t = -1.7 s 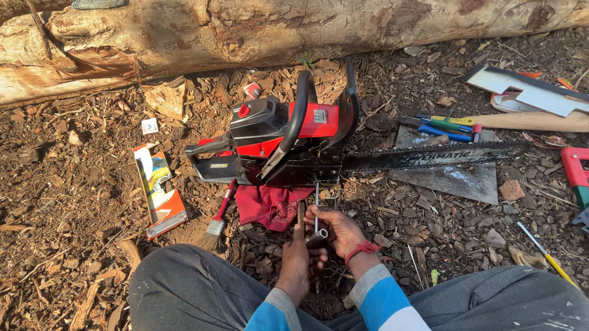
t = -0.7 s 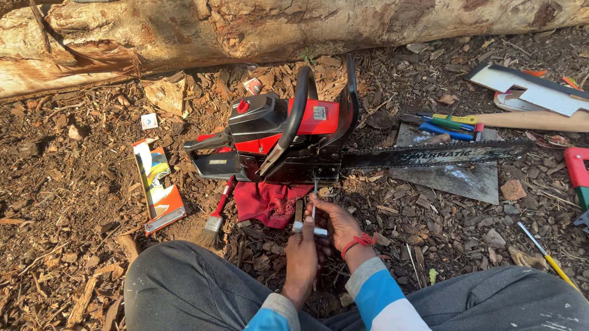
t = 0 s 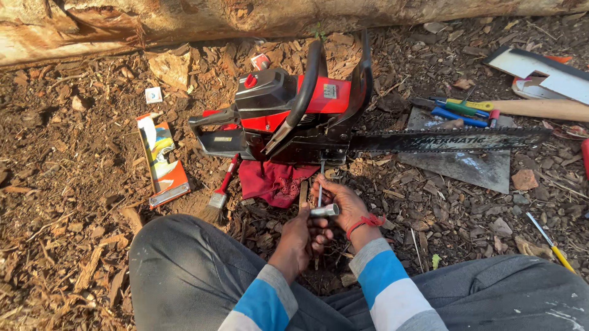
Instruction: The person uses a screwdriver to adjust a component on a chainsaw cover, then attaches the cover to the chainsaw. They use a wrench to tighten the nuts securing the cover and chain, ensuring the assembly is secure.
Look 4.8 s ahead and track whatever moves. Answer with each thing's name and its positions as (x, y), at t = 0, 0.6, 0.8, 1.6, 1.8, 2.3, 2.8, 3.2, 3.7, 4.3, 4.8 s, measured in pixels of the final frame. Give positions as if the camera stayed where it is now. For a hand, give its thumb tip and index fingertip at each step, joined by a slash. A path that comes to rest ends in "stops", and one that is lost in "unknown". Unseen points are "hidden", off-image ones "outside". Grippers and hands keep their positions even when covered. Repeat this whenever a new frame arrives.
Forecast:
silver T-shaped socket wrench screwdriver: (320, 198) (314, 201) (315, 198) (318, 190) (321, 193) (315, 194) (304, 210) (291, 56) (307, 59) (277, 147) (350, 198)
left hand: (315, 210)/(315, 215) (304, 205)/(332, 232) (306, 206)/(307, 229) (318, 199)/(309, 218) (330, 209)/(311, 221) (290, 206)/(316, 216) (302, 214)/(308, 219) (282, 43)/(285, 71) (303, 51)/(289, 70) (282, 175)/(280, 168) (358, 196)/(349, 153)
right hand: (323, 176)/(320, 180) (320, 179)/(315, 182) (319, 177)/(315, 182) (321, 176)/(316, 182) (321, 176)/(318, 180) (320, 176)/(315, 178) (334, 165)/(339, 165) (342, 160)/(345, 156) (337, 162)/(344, 162) (449, 139)/(453, 125) (444, 142)/(452, 128)

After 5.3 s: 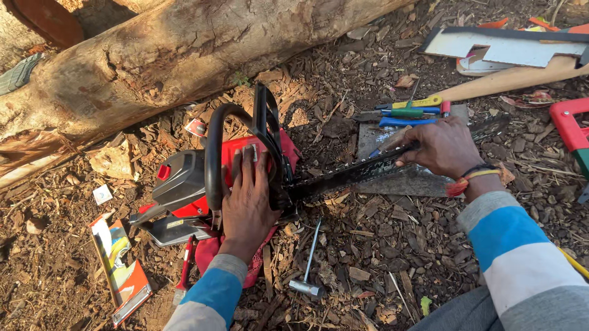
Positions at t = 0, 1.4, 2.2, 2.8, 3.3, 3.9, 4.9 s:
silver T-shaped socket wrench screwdriver: (310, 262) (310, 262) (347, 271) (357, 264) (358, 257) (332, 270) (297, 259)
left hand: (281, 213)/(263, 150) (281, 212)/(265, 155) (212, 263)/(215, 256) (211, 256)/(214, 247) (159, 242)/(163, 241) (291, 250)/(304, 264) (291, 238)/(302, 242)
right hand: (397, 165)/(404, 148) (330, 221)/(336, 213) (341, 296)/(351, 283) (343, 298)/(350, 273) (345, 288)/(356, 265) (328, 286)/(331, 280) (289, 299)/(298, 277)

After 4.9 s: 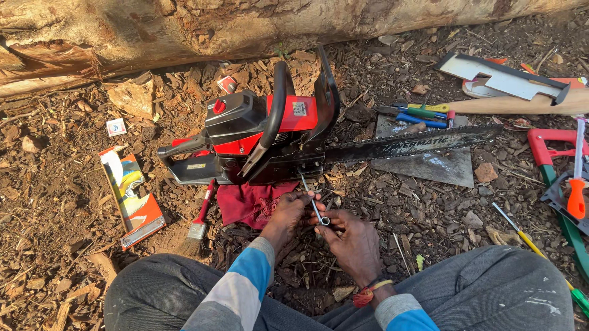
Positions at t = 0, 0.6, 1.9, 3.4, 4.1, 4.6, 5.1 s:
silver T-shaped socket wrench screwdriver: (316, 208) (315, 206) (311, 203) (319, 208) (341, 213) hidden hidden
red and black chainsaw: (272, 142) (272, 142) (272, 142) (272, 142) (272, 142) (272, 142) (320, 123)
left hand: (310, 192)/(318, 197) (310, 189)/(317, 196) (298, 169)/(307, 178) (303, 174)/(308, 178) (325, 181)/(329, 187) (342, 79)/(332, 78) (307, 90)/(305, 86)
right hand: (318, 230)/(326, 215) (317, 232)/(324, 230) (308, 230)/(314, 227) (318, 239)/(353, 214) (346, 222)/(343, 230) (408, 123)/(405, 122) outside

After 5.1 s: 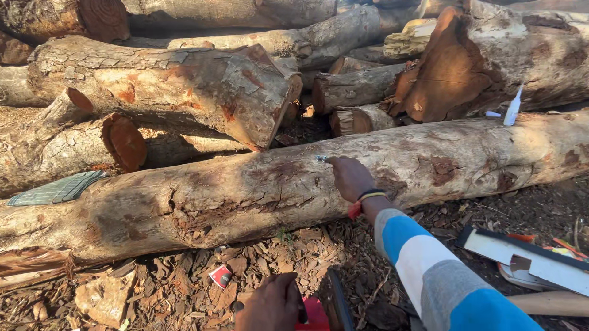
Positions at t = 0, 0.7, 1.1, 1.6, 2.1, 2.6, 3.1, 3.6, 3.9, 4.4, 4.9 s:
red and black chainsaw: (311, 317) outside outside outside stops
small silver hex nut: (321, 159) (333, 172) outside outside outside outside outside outside outside outside outside
small silver hex nut: (327, 159) (358, 278) outside hidden hidden hidden hidden hidden hidden hidden hidden
left hand: (292, 288)/(290, 277) (286, 280)/(290, 274) outside outside outside stops
right hand: (337, 170)/(329, 162) (336, 174)/(334, 165) outside outside outside outside outside outside outside outside outside

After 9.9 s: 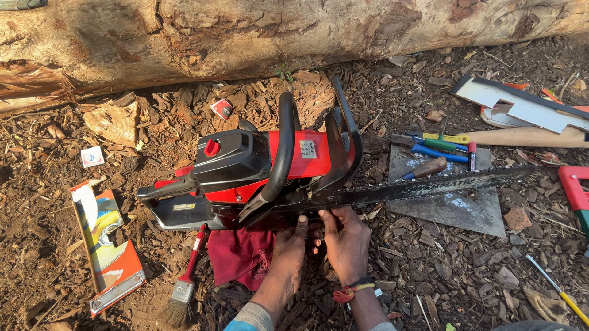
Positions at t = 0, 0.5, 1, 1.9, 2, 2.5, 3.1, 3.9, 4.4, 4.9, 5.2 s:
small silver hex nut: hidden hidden hidden hidden hidden hidden hidden (305, 233) (311, 230) (309, 215) (309, 214)
left hand: (304, 216)/(315, 227) (304, 215)/(316, 227) (304, 215)/(316, 226) (304, 213)/(314, 224) (304, 214)/(313, 224) (304, 214)/(313, 224) (304, 214)/(313, 224) (294, 214)/(309, 218) (299, 215)/(313, 221) (304, 214)/(304, 218) (304, 213)/(308, 216)
right hand: (322, 212)/(332, 216) (322, 212)/(331, 215) (324, 211)/(330, 215) (323, 210)/(330, 212) (323, 210)/(331, 212) (324, 208)/(332, 212) (323, 210)/(331, 211) (316, 234)/(320, 225) (315, 237)/(319, 225) (310, 219)/(320, 214) (313, 217)/(319, 216)

